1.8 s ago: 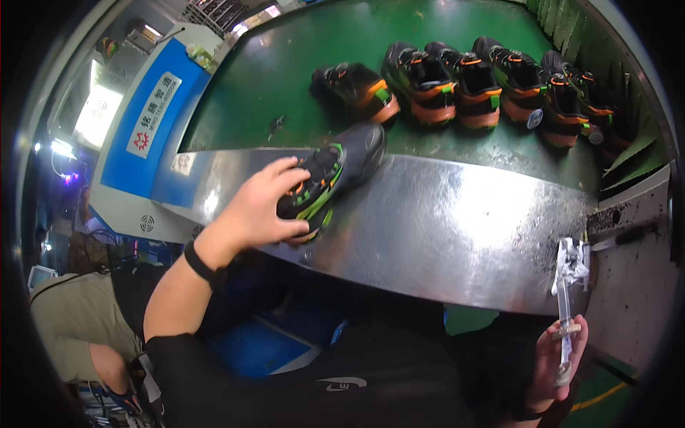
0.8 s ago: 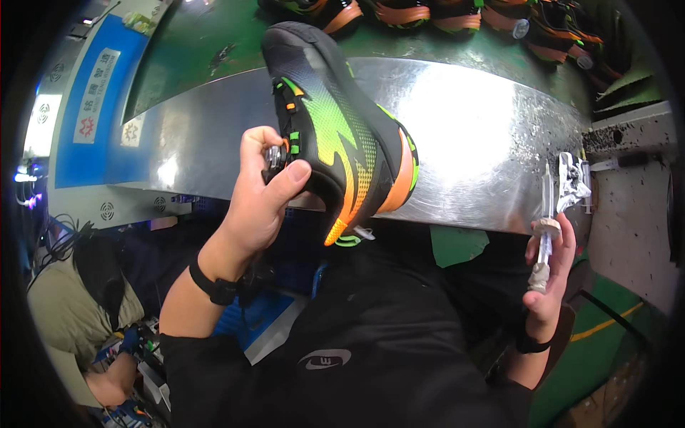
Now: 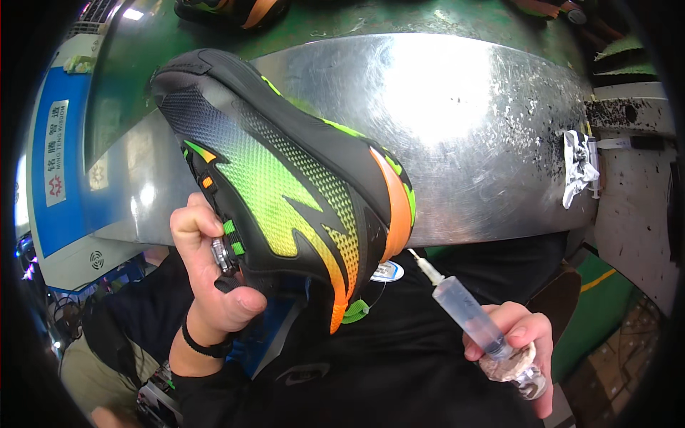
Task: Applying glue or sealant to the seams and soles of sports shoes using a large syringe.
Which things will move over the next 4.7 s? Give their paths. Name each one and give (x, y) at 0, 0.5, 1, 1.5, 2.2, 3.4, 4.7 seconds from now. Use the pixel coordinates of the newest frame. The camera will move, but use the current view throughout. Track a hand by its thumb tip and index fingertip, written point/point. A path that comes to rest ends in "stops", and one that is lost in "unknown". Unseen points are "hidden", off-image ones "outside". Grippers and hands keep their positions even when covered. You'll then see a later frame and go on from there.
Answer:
large clear glue syringe: (482, 326) (457, 317) (527, 298) (550, 222) (548, 218) (559, 220) (399, 293)
black, green and orange sports shoe: (294, 187) (285, 188) (278, 188) (272, 190) (353, 196) (315, 219) (358, 237)
right hand: (531, 421)/(517, 338) (516, 418)/(485, 337) (527, 394)/(542, 325) (548, 336)/(572, 214) (559, 337)/(570, 202) (557, 325)/(580, 206) unknown

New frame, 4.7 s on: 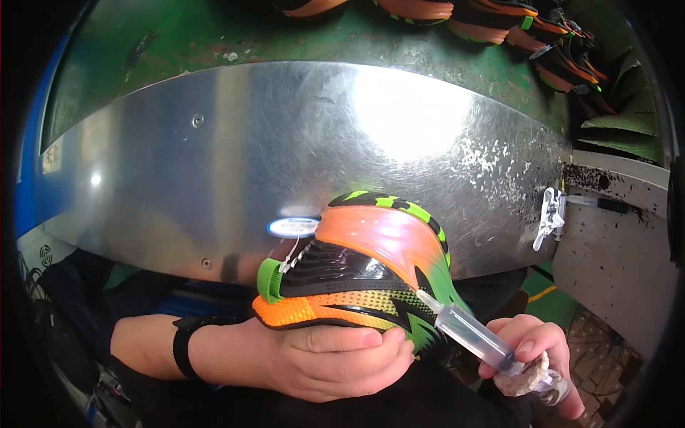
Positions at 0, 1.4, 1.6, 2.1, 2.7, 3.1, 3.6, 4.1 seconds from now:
large clear glue syringe: (487, 346) (622, 291) (595, 278) (572, 258) (554, 249) (540, 231) (522, 210) (522, 210)
black, green and orange sports shoe: (364, 273) (367, 274) (400, 264) outside outside outside stops
left hand: (366, 348)/(398, 353) (359, 342)/(400, 351) (367, 325)/(420, 341) unknown
right hand: (573, 416)/(524, 351) (596, 399)/(637, 303) (594, 374)/(610, 271) (584, 346)/(579, 254) (499, 319)/(546, 239) (476, 256)/(540, 216) (468, 322)/(466, 321) (442, 321)/(441, 306)

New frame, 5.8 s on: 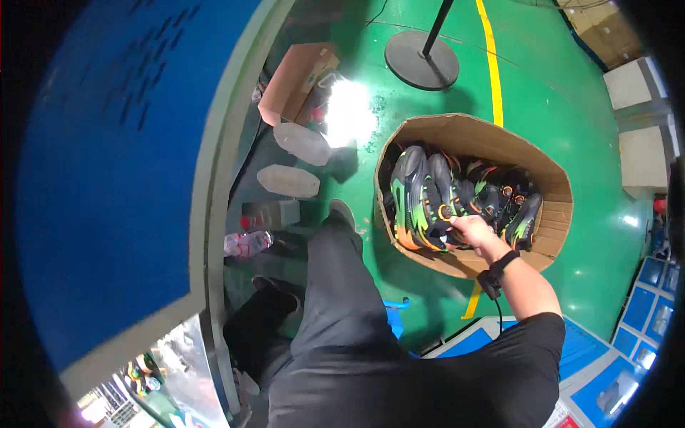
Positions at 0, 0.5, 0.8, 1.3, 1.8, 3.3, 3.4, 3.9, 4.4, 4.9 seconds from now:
large clear glue syringe: (169, 358) (169, 358) (169, 358) (169, 358) (169, 358) (187, 380) (188, 380) (206, 418) (212, 423) (218, 424)
black, green and orange sports shoe: (445, 195) (405, 414) (175, 395) (192, 393) (200, 397) stops
black, green and orange sports shoe: (410, 199) (318, 375) outside (193, 417) (189, 416) outside stops
left hand: (158, 385)/(141, 373) outside/(207, 424) outside outside/(187, 413) (203, 427)/(181, 418) outside/(195, 424) outside/(196, 424) outside/(194, 425) stops
right hand: (451, 218)/(448, 230) (407, 401)/(400, 386) outside outside (196, 380)/(168, 374) (219, 414)/(183, 349) (226, 418)/(189, 352) outside/(203, 421) outside outside

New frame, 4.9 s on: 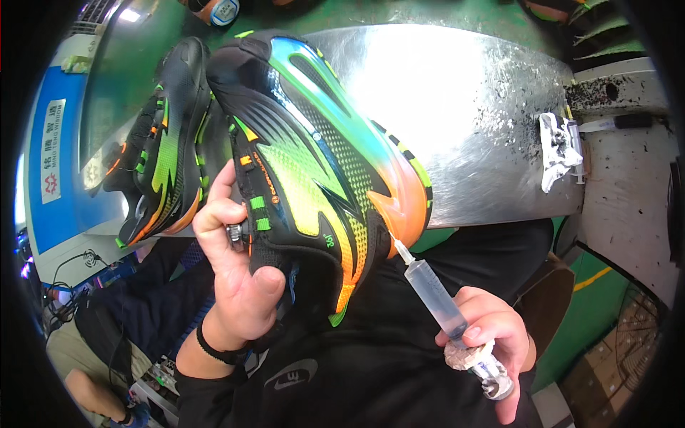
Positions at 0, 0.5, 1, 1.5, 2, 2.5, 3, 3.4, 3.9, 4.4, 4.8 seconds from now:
large clear glue syringe: (445, 312) (535, 254) (528, 244) (552, 229) (547, 223) (551, 231) (548, 241) (463, 298) (415, 263) (627, 216) (578, 212)
black, green and orange sports shoe: (319, 166) (325, 166) (348, 162) (369, 211) (363, 215) (373, 249) (371, 252) (373, 253) (370, 257) (363, 230) hidden
left hand: (268, 279)/(236, 196) (308, 246)/(259, 221) (327, 312)/(285, 309) (338, 284)/(330, 303) (319, 284)/(313, 303) (352, 333)/(364, 329) (340, 329)/(371, 325) (342, 333)/(374, 324) (340, 330)/(369, 323) (337, 331)/(354, 340) unknown
right hand: (500, 423)/(480, 346) (533, 376)/(566, 251) (510, 363)/(537, 230) (552, 347)/(571, 211) (572, 338)/(559, 194) (583, 326)/(561, 199) (605, 367)/(567, 221) (613, 390)/(505, 319) (598, 400)/(450, 268) unknown

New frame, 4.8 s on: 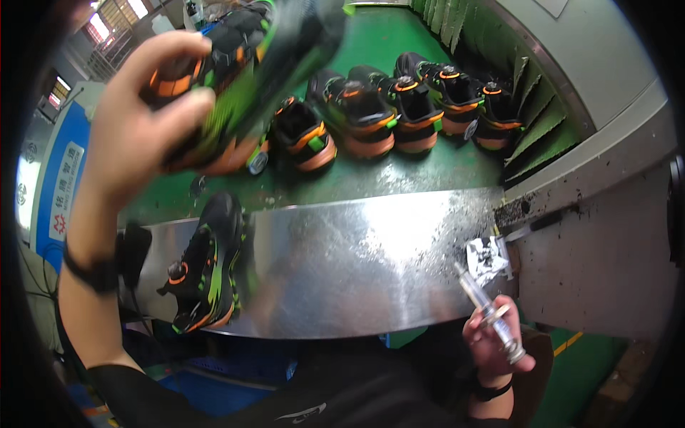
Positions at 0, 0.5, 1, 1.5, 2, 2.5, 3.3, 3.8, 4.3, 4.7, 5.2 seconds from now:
large clear glue syringe: (487, 308) (482, 311) (482, 307) (453, 329) (437, 326) (440, 318) (377, 372) (367, 376) (360, 381) (354, 388) (412, 364)
black, green and orange sports shoe: (246, 86) (340, 44) (345, 57) stops
black, green and orange sports shoe: (209, 265) (209, 265) (209, 265) (207, 266) (269, 287) (277, 292) stops
left hand: (192, 100)/(200, 50) (336, 34)/(318, 23) (240, 73)/(244, 56) (202, 287)/(183, 259) (245, 324)/(228, 303) (242, 334)/(240, 314) (246, 347)/(236, 320) (243, 343)/(237, 318) (241, 343)/(237, 320) (243, 342)/(236, 318) (254, 343)/(244, 311)
right hand: (536, 372)/(497, 296) (501, 321)/(483, 320) (502, 336)/(490, 303) (476, 408)/(466, 313) (438, 407)/(450, 311) (427, 390)/(460, 304) outside/(384, 383) outside/(366, 393) outside/(355, 401) outside/(348, 401) outside/(405, 379)

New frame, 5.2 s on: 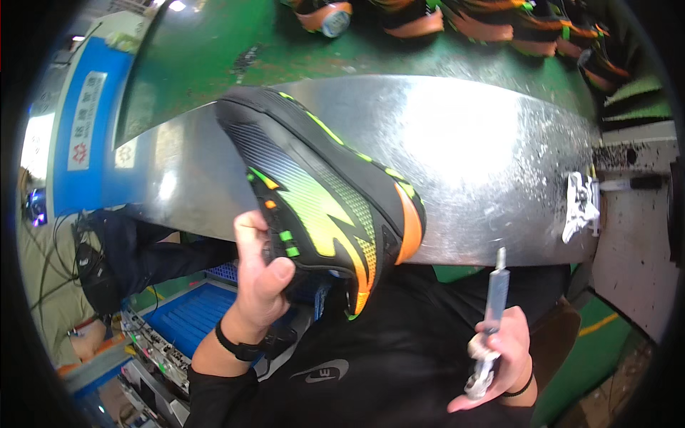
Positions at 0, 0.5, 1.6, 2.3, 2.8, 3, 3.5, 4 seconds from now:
large clear glue syringe: (493, 316) (519, 284) (556, 255) (557, 245) (576, 318) (519, 326) (473, 285) (458, 264)
black, green and orange sports shoe: (326, 193) (299, 172) (373, 212) (425, 253) (421, 262) (424, 263) (430, 267) (422, 267)
left hand: (283, 262)/(275, 211) (297, 269)/(254, 208) (367, 297)/(401, 305) (391, 322)/(421, 328) (385, 308)/(413, 313) (387, 312)/(415, 312) (391, 313)/(417, 315) (389, 307)/(418, 313)
right hand: (444, 405)/(490, 339) (471, 368)/(523, 289) (542, 344)/(563, 244) (563, 348)/(574, 231) unknown

